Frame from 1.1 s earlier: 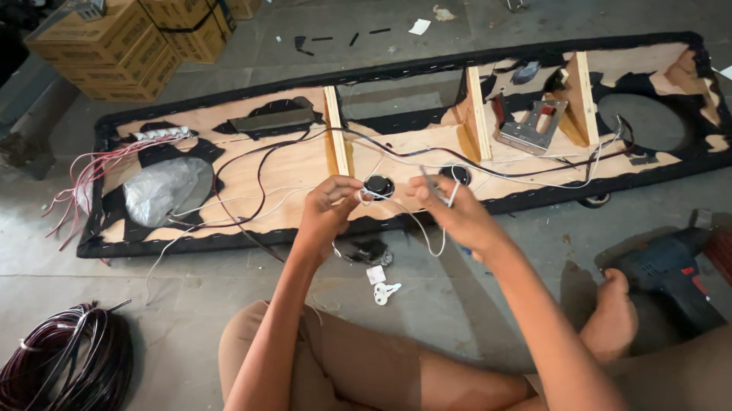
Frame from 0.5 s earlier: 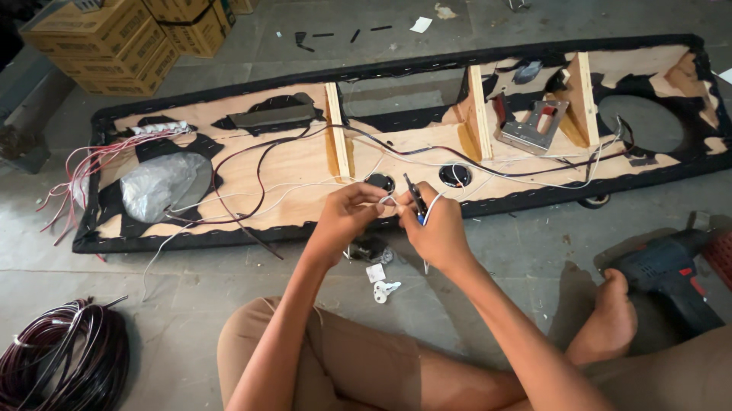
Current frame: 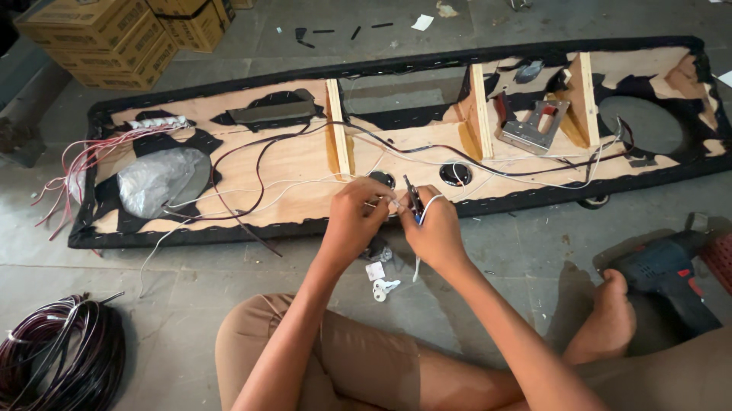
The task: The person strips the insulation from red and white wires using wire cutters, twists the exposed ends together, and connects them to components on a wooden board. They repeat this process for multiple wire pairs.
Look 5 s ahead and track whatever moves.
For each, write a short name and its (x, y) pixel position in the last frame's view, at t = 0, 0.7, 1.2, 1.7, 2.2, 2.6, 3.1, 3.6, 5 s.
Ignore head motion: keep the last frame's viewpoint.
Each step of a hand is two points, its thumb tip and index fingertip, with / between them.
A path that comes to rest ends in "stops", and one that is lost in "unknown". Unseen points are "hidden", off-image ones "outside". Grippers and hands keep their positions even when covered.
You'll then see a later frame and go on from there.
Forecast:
blue-handled wire cutters: (416, 207) (429, 201) (428, 205) (423, 219) (418, 228) (383, 264) (391, 258) (378, 265) (380, 269)
long white wire: (398, 203) (386, 205) (390, 207) (382, 199) (320, 272) (290, 294) (231, 251) (214, 242) (190, 179)
left hand: (386, 201)/(390, 194) (348, 195)/(348, 194) (379, 212)/(380, 215) (297, 169)/(307, 184) (127, 283)/(88, 294) (378, 280)/(348, 252) (166, 193)/(134, 189) (150, 210)/(162, 230) (116, 163)/(113, 164)
right hand: (401, 206)/(408, 201) (410, 200)/(417, 204) (402, 207)/(406, 208) (396, 214)/(398, 208) (397, 215)/(397, 218) (361, 250)/(353, 245) (384, 267)/(366, 240) (377, 277)/(357, 245) (378, 279)/(360, 255)

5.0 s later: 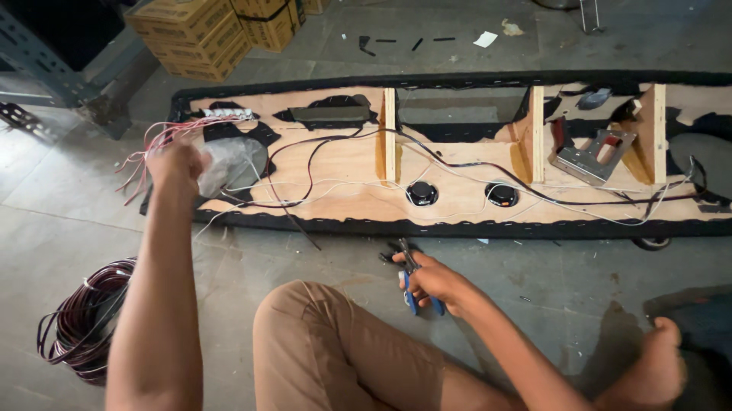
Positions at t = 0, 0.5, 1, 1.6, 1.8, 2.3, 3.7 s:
blue-handled wire cutters: (413, 276) (413, 278) (411, 283) (390, 273) (384, 272) (386, 274) (418, 273)
long white wire: (249, 166) (184, 187) (204, 191) (343, 211) (374, 224) (373, 230) (356, 191)
left hand: (187, 143)/(185, 144) (171, 241)/(139, 259) (183, 244)/(165, 248) (332, 238)/(336, 225) (360, 260)/(363, 250) (361, 267)/(368, 255) (402, 238)/(405, 246)
right hand: (411, 286)/(395, 259) (413, 288)/(396, 263) (412, 290)/(397, 268) (397, 294)/(373, 263) (389, 293)/(370, 259) (391, 294)/(370, 267) (432, 231)/(410, 232)

